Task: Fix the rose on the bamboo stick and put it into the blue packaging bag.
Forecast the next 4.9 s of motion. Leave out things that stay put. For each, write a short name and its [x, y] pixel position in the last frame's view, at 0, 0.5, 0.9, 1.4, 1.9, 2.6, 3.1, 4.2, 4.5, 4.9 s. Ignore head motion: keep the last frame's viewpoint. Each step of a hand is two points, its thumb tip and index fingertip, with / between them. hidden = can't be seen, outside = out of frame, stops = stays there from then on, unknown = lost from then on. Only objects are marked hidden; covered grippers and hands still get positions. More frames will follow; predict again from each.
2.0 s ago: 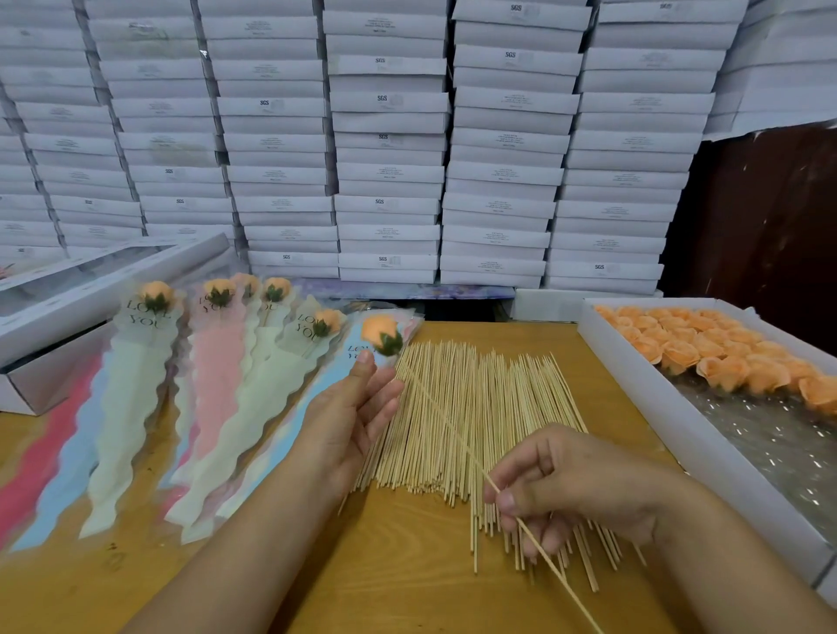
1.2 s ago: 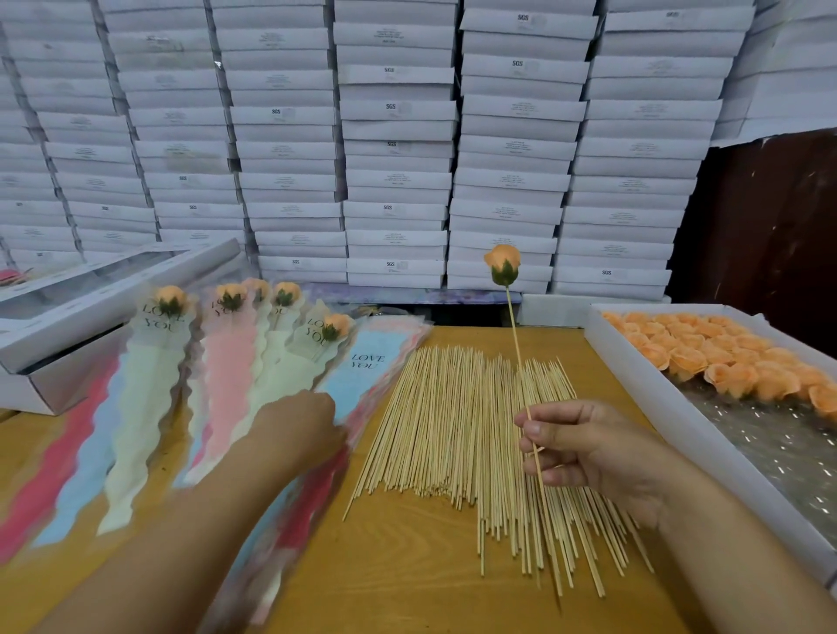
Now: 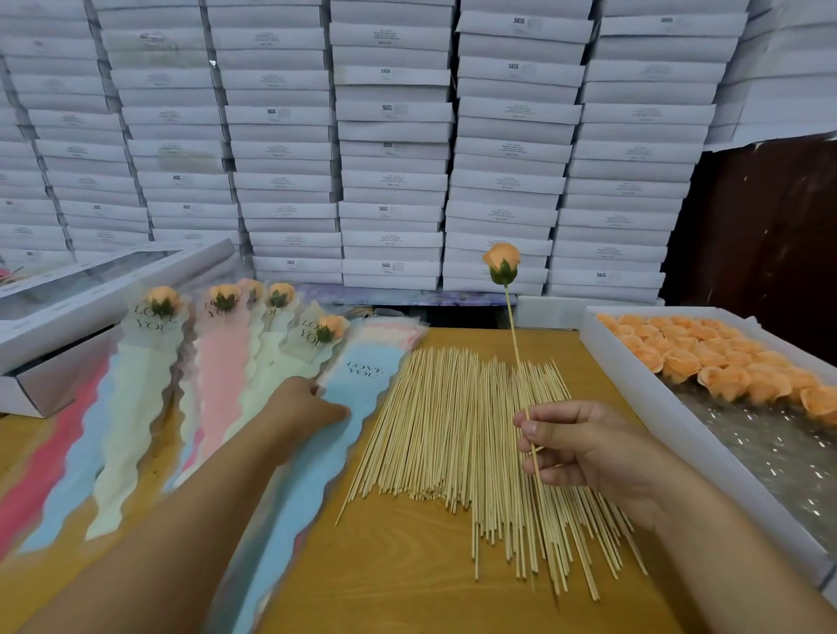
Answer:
orange rose on bamboo stick: [502, 264] [500, 281] [500, 273] [505, 271] [508, 269] [508, 269] [491, 270] [455, 279] [505, 260] [502, 267]
blue packaging bag: [309, 477] [366, 504] [336, 482] [301, 463] [297, 465] [296, 464] [396, 493] [482, 552] [471, 595] [454, 605]
left hand: [345, 412]/[328, 410] [397, 425]/[386, 421] [357, 421]/[346, 416] [320, 412]/[310, 414] [295, 411]/[296, 402] [323, 388]/[324, 380] [403, 411]/[404, 417] [430, 395]/[438, 399] [450, 419]/[452, 426] [457, 414]/[459, 432]
right hand: [517, 434]/[507, 429] [513, 437]/[505, 430] [516, 433]/[506, 428] [518, 431]/[508, 424] [518, 430]/[510, 426] [518, 431]/[509, 428] [513, 438]/[495, 431] [502, 455]/[491, 450] [519, 429]/[503, 422] [513, 435]/[502, 425]

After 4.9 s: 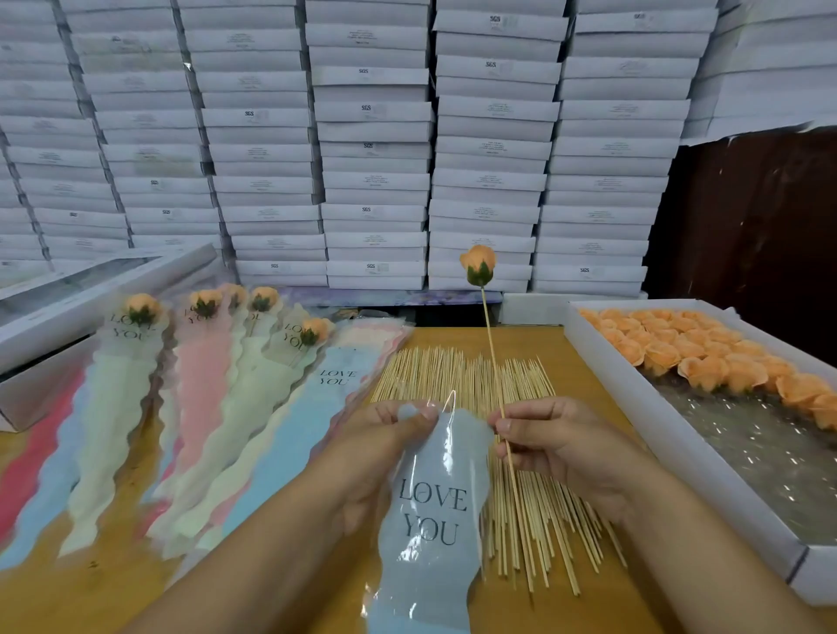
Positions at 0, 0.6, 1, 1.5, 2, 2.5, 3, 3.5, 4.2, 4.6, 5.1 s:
orange rose on bamboo stick: [479, 265] [493, 258] [546, 171] [530, 175] [496, 211] [499, 230] [486, 238] [479, 249] [459, 281] [488, 298] [465, 317]
blue packaging bag: [421, 608] [406, 602] [402, 605] [402, 607] [418, 610] [433, 609] [440, 616] [443, 613] [451, 596] [443, 598] [442, 594]
left hand: [437, 414]/[440, 431] [458, 453]/[441, 433] [457, 456]/[439, 434] [454, 454]/[437, 437] [442, 430]/[443, 434] [444, 422]/[447, 439] [466, 467]/[460, 444] [470, 468]/[467, 445] [474, 474]/[470, 445] [487, 490]/[472, 456] [479, 475]/[465, 446]
right hand: [493, 433]/[483, 423] [498, 416]/[494, 407] [507, 322]/[506, 320] [498, 328]/[497, 327] [462, 370]/[464, 367] [452, 389]/[454, 389] [454, 383]/[451, 391] [454, 389]/[446, 398] [453, 399]/[443, 407] [468, 374]/[458, 383] [449, 400]/[443, 415]

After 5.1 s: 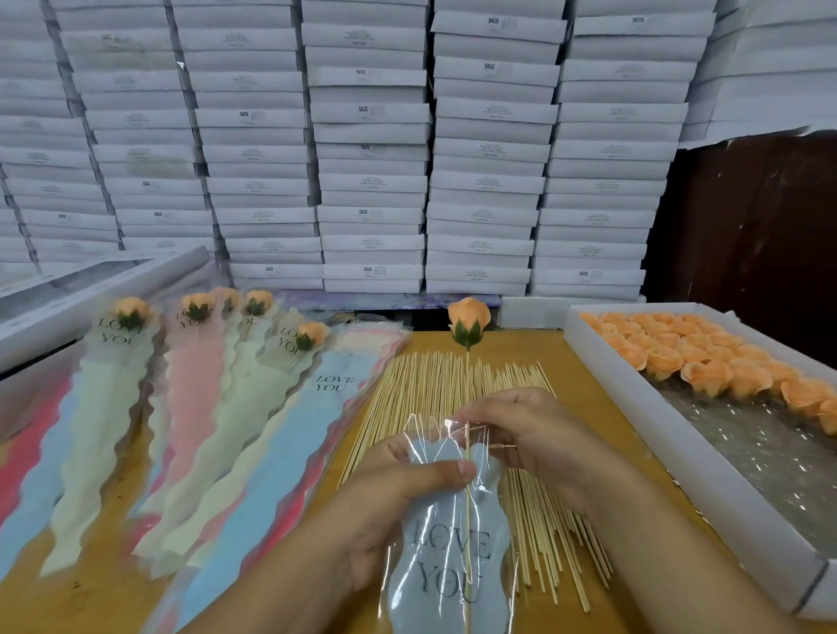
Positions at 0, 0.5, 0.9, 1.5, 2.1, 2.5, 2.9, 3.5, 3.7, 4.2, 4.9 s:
orange rose on bamboo stick: [468, 322] [481, 347] [485, 358] [469, 372] [471, 372] [476, 395] [457, 418] [449, 434] [446, 433] [440, 478] [426, 515]
blue packaging bag: [447, 614] [446, 615] [448, 613] [445, 610] [445, 608] [443, 612] [443, 608] [437, 608] [436, 606] [425, 605] [408, 607]
left hand: [485, 488]/[469, 456] [492, 494]/[449, 453] [492, 496]/[448, 455] [487, 491]/[443, 455] [487, 498]/[457, 460] [481, 504]/[463, 466] [475, 473]/[454, 442] [453, 442]/[443, 430] [450, 439]/[441, 433] [456, 446]/[434, 422] [448, 450]/[438, 426]
right hand: [452, 408]/[445, 424] [458, 399]/[445, 419] [466, 389]/[452, 406] [454, 403]/[444, 424] [455, 393]/[454, 396] [480, 375]/[467, 362] [459, 400]/[451, 386] [457, 389]/[441, 420] [461, 378]/[431, 397] [456, 387]/[432, 381] [444, 407]/[416, 406]

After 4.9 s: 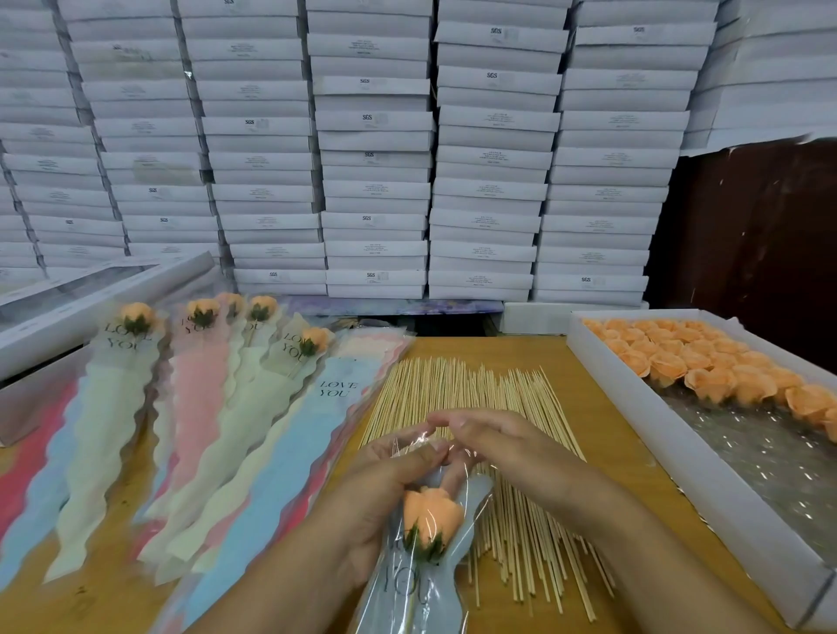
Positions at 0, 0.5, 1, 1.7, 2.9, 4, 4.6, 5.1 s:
orange rose on bamboo stick: [430, 522] [420, 478] [435, 438] [485, 366] [492, 328] [365, 223] [201, 305] [197, 305]
blue packaging bag: [412, 614] [444, 610] [483, 572] [484, 507] [481, 469] [335, 380] [162, 405] [154, 393]
left hand: [452, 457]/[442, 432] [414, 409]/[413, 408] [411, 396]/[424, 396] [495, 511]/[506, 494] [487, 499]/[489, 479] [337, 377]/[348, 365] [176, 408]/[151, 383] [150, 420]/[129, 384]
right hand: [448, 414]/[420, 413] [438, 436]/[437, 434] [440, 480]/[431, 465] [481, 396]/[473, 398] [480, 411]/[474, 405] [534, 372]/[499, 387] [532, 374]/[501, 387] [529, 376]/[499, 388]

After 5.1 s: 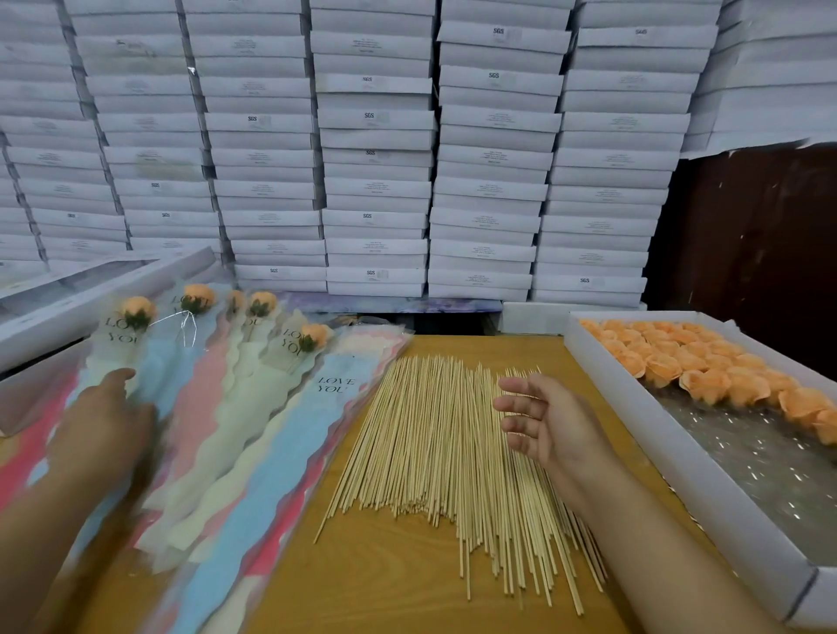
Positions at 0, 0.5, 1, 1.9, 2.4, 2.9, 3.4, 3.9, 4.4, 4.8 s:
blue packaging bag: [154, 386] [157, 386] [161, 383] [172, 367] [149, 393] stops
left hand: [149, 413]/[129, 376] [142, 406]/[136, 374] [143, 405]/[136, 366] [160, 394]/[157, 372] [417, 430]/[417, 403] [435, 469]/[437, 437] unknown
right hand: [524, 375]/[494, 386] [521, 375]/[493, 386] [519, 376]/[491, 385] [515, 379]/[489, 386] [514, 381]/[490, 386] [508, 389]/[485, 389] unknown

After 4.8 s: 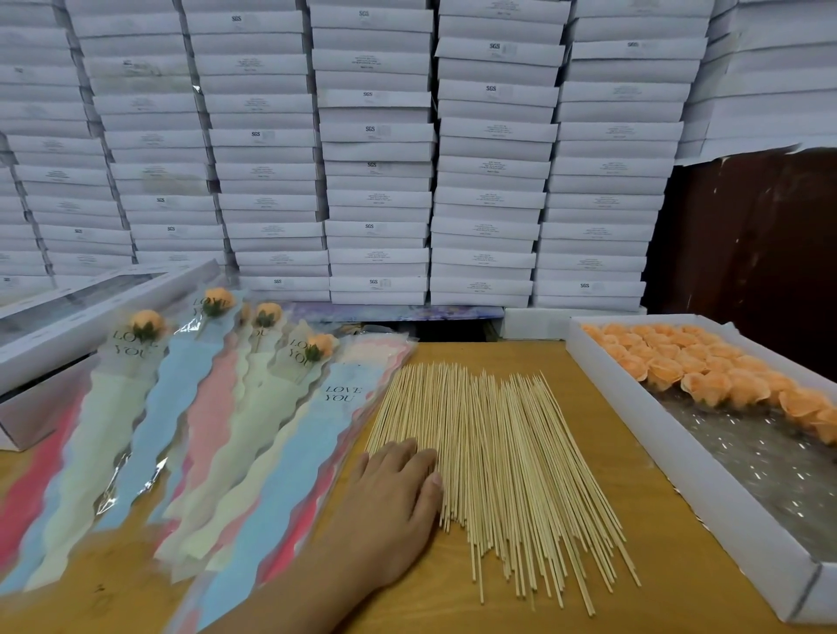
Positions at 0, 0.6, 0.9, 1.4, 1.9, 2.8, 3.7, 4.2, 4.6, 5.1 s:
orange rose head: hidden hidden [460, 443] [434, 454] [408, 432] [378, 412] [343, 397] [349, 400] [344, 399] [341, 401]
bamboo stick: hidden hidden hidden hidden hidden [523, 429] [518, 474] [515, 478] [503, 471] [500, 471]

